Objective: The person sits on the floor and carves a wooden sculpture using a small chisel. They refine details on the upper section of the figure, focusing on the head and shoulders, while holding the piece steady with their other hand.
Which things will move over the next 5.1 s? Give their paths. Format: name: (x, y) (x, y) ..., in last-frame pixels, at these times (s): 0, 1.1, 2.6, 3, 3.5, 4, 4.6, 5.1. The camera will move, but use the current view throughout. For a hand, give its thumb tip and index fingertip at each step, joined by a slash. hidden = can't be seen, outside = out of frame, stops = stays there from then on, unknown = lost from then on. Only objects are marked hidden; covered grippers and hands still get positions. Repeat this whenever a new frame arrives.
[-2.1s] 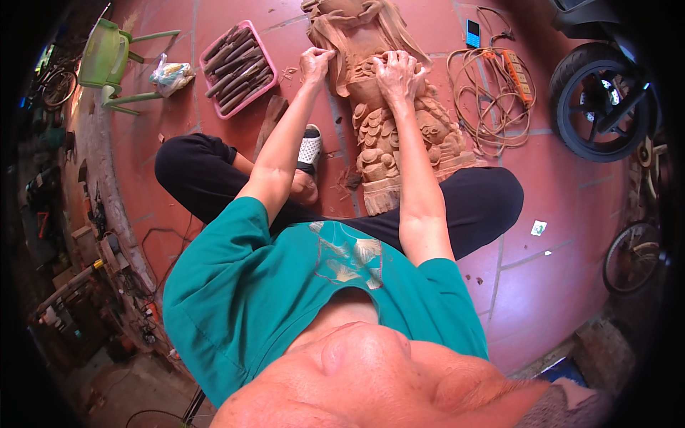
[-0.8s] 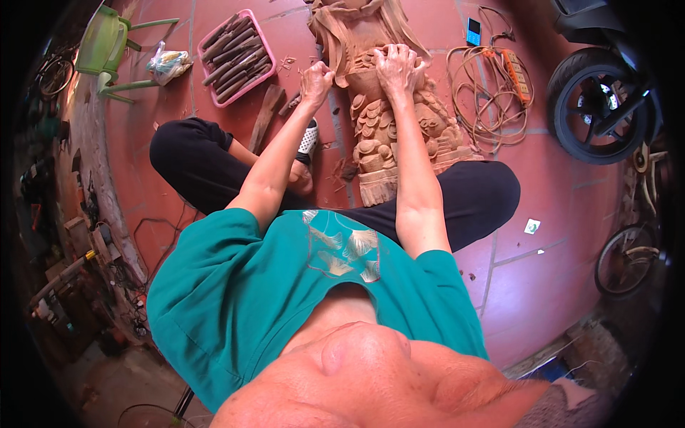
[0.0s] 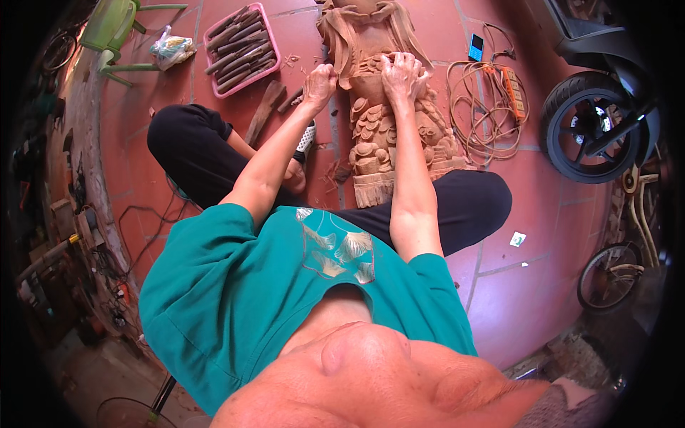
small metal carving chisel: (333, 73) (335, 83) (336, 78) (343, 43) (337, 74) (346, 61) (340, 45) (338, 39)
left hand: (334, 73)/(333, 73) (332, 83)/(329, 81) (338, 76)/(333, 76) (343, 43)/(344, 42) (336, 75)/(338, 74) (346, 63)/(346, 60) (338, 50)/(340, 45) (341, 41)/(342, 38)

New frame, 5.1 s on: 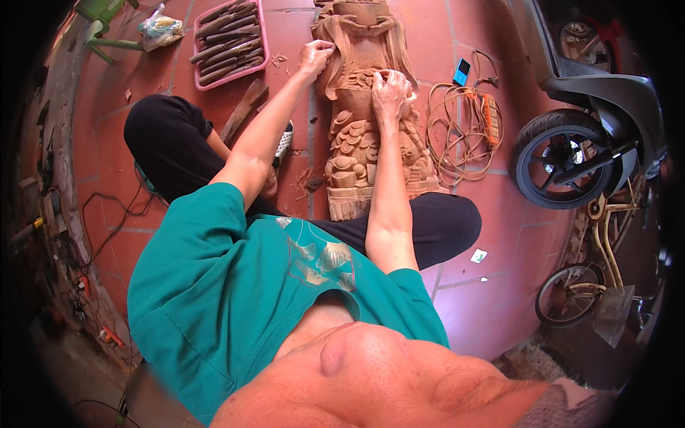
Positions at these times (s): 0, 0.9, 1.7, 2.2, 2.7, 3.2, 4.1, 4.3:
small metal carving chisel: (332, 47) (336, 65) (320, 52) (327, 48) (340, 19) (338, 19) (340, 20) (341, 42)
left hand: (335, 49)/(335, 46) (332, 69)/(336, 64) (318, 56)/(323, 51) (321, 55)/(335, 49) (327, 21)/(333, 17) (323, 26)/(334, 27) (322, 23)/(332, 22) (326, 47)/(338, 49)

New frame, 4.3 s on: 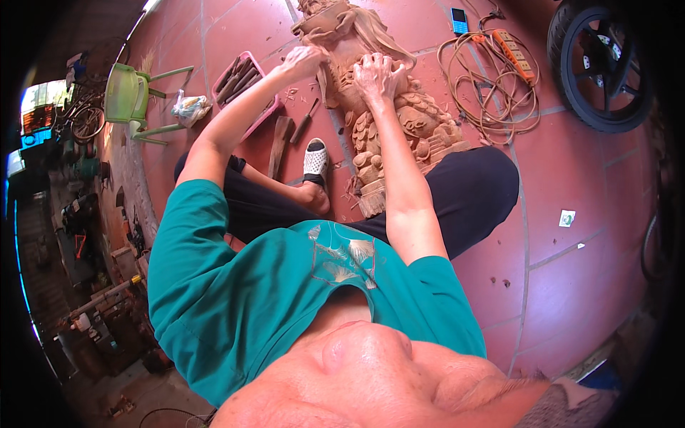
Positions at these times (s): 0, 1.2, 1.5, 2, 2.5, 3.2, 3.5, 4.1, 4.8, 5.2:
small metal carving chisel: (324, 55) (324, 58) (329, 94) (334, 90) (325, 82) (325, 100) (335, 106) (328, 101) (330, 96) (329, 87)
left hand: (313, 65)/(326, 61) (314, 68)/(320, 62) (319, 99)/(326, 94) (325, 96)/(334, 89) (315, 88)/(324, 83) (319, 106)/(326, 103) (326, 114)/(335, 110) (321, 108)/(328, 102) (323, 104)/(330, 98) (323, 97)/(326, 94)

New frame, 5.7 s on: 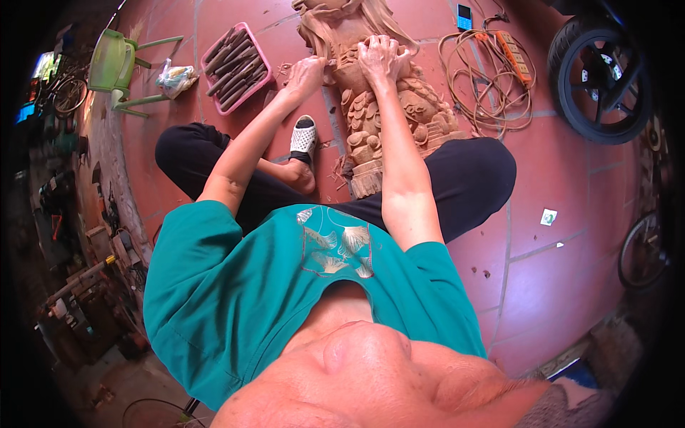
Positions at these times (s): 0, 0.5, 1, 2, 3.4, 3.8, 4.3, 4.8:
small metal carving chisel: (329, 63) (325, 60) (329, 51) (327, 62) (320, 74) (331, 49) (318, 28) (331, 60)
left hand: (320, 72)/(324, 67) (316, 67)/(323, 64) (319, 57)/(327, 51) (321, 71)/(327, 71) (312, 79)/(325, 80) (324, 54)/(333, 49) (313, 34)/(321, 27) (321, 64)/(334, 61)

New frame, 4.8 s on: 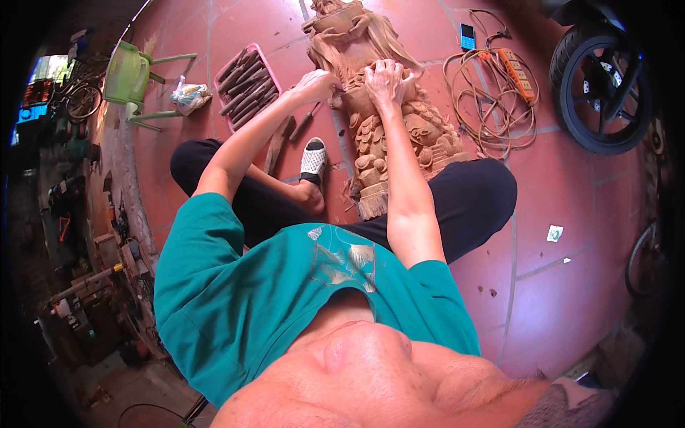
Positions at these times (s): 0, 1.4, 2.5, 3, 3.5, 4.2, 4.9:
small metal carving chisel: (337, 82) (333, 43) (327, 34) (325, 35) (332, 59) (316, 67) (323, 80)
left hand: (328, 87)/(340, 84) (316, 49)/(328, 50) (312, 42)/(319, 39) (317, 44)/(324, 42) (324, 65)/(336, 62) (309, 68)/(316, 63) (315, 87)/(321, 83)

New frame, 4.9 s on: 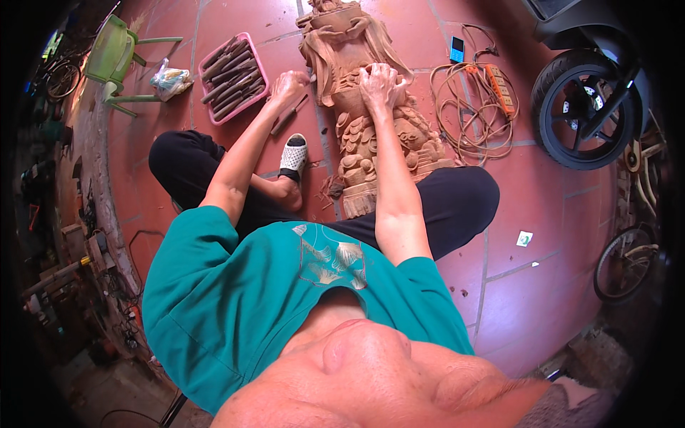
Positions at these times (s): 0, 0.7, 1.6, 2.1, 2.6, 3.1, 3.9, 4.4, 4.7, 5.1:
small metal carving chisel: (310, 78) (308, 84) (317, 80) (316, 72) (313, 101) (306, 53) (309, 55) (310, 85) (312, 61) (312, 104)
left hand: (303, 84)/(308, 80) (300, 89)/(307, 85) (315, 81)/(316, 81) (317, 73)/(313, 70) (310, 103)/(313, 100) (304, 56)/(307, 52) (309, 58)/(312, 53) (304, 88)/(311, 86) (312, 64)/(314, 60) (311, 108)/(313, 105)

